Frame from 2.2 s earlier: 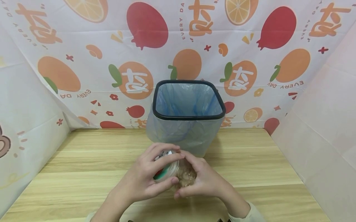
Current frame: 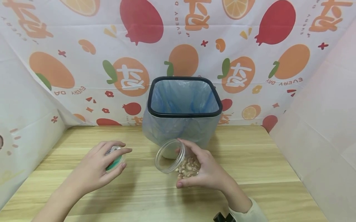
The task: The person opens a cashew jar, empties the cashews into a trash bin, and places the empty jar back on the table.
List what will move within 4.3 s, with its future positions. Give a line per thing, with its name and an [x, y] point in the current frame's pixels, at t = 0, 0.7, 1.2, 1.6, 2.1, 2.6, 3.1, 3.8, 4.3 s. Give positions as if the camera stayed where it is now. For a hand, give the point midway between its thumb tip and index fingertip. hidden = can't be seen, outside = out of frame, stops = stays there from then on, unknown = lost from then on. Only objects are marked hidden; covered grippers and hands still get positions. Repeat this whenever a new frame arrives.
jar lid with green label: [113, 158] [105, 166] [105, 169] [105, 171] [106, 173] [105, 174] stops
left hand: [119, 159] [108, 166] [107, 170] [107, 173] [107, 175] [107, 177] [109, 165] [139, 131] [157, 119]

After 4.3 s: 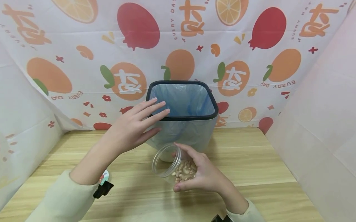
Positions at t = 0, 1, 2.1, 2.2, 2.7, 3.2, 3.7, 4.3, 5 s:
clear plastic jar: [175, 165] [193, 155] [219, 128] [220, 124] [221, 109] [222, 99] [215, 90] [210, 88] [208, 87]
cashews: [185, 171] [201, 164] [226, 138] [228, 135] [229, 119] [231, 107] [226, 99] [218, 93] [214, 92]
right hand: [164, 167] [183, 155] [207, 127] [209, 124] [210, 107] [211, 94] [204, 88] [198, 86] [194, 87]

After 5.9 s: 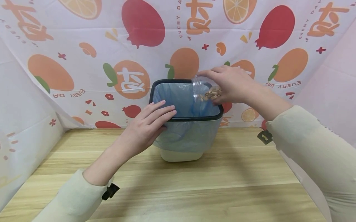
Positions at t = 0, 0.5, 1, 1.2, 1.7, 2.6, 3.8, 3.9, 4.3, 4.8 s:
clear plastic jar: [211, 88] [208, 88] [207, 88] [207, 87] [205, 87] hidden [203, 85] [203, 85] [204, 84] [206, 87]
cashews: [212, 94] [208, 95] [207, 94] [207, 93] [202, 96] hidden hidden hidden hidden hidden

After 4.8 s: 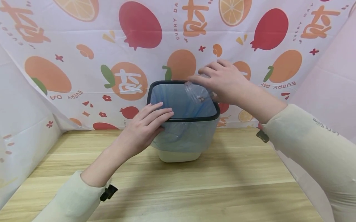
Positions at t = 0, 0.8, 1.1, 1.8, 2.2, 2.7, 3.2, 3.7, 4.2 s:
clear plastic jar: [202, 88] [215, 87] [224, 86] [240, 96] [249, 106] [255, 124] [254, 136] [251, 145] [250, 151]
right hand: [190, 89] [203, 87] [211, 87] [229, 91] [240, 101] [248, 119] [248, 131] [246, 141] [244, 146]

